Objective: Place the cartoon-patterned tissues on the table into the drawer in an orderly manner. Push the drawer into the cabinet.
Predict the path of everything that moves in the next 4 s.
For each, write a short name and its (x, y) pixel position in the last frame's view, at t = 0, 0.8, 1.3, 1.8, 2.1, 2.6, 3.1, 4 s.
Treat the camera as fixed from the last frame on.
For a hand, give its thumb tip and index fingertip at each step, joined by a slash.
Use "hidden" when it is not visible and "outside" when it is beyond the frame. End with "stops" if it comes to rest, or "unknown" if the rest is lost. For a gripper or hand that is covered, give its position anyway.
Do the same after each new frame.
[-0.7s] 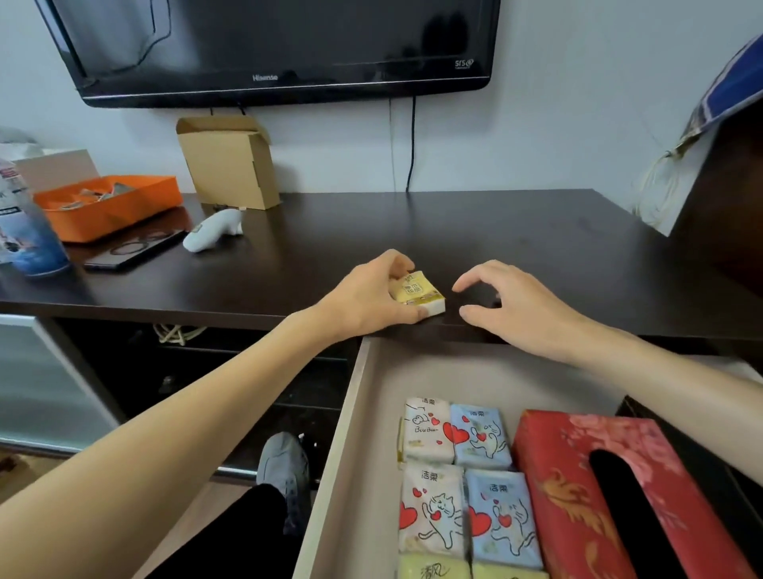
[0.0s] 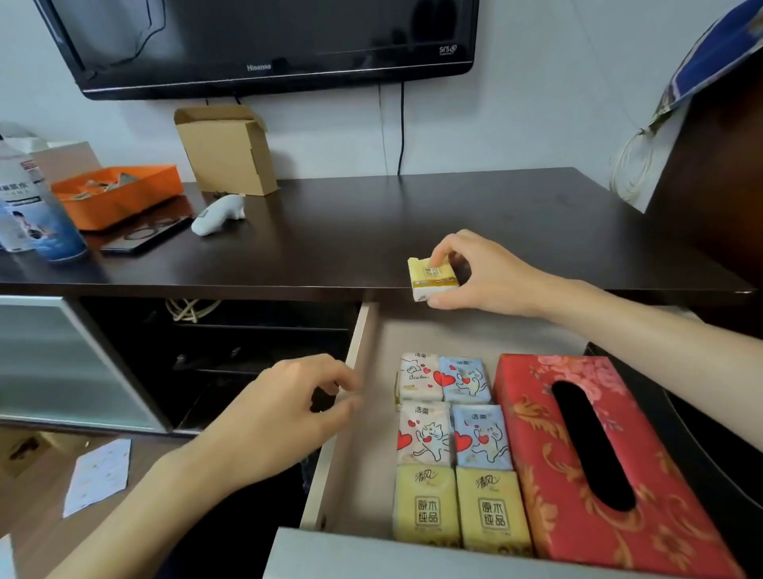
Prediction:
small yellow tissue pack: (432, 278) (470, 363) (469, 372) (479, 385) (479, 385) (479, 385) hidden hidden
dark drawer with silver handle: (536, 460) (536, 460) (536, 460) (536, 460) (580, 453) (552, 393) (525, 362) (507, 329)
left hand: (359, 399)/(366, 394) (432, 368)/(424, 347) (432, 373)/(429, 358) (423, 413)/(424, 395) outside/(421, 553) (439, 445)/(425, 418) (406, 401)/(388, 360) (405, 367)/(382, 314)
right hand: (429, 304)/(433, 271) (461, 367)/(457, 349) (458, 375)/(456, 355) (540, 425)/(515, 395) outside/(705, 513) (672, 465)/(670, 422) (631, 410)/(647, 358) (592, 368)/(637, 319)

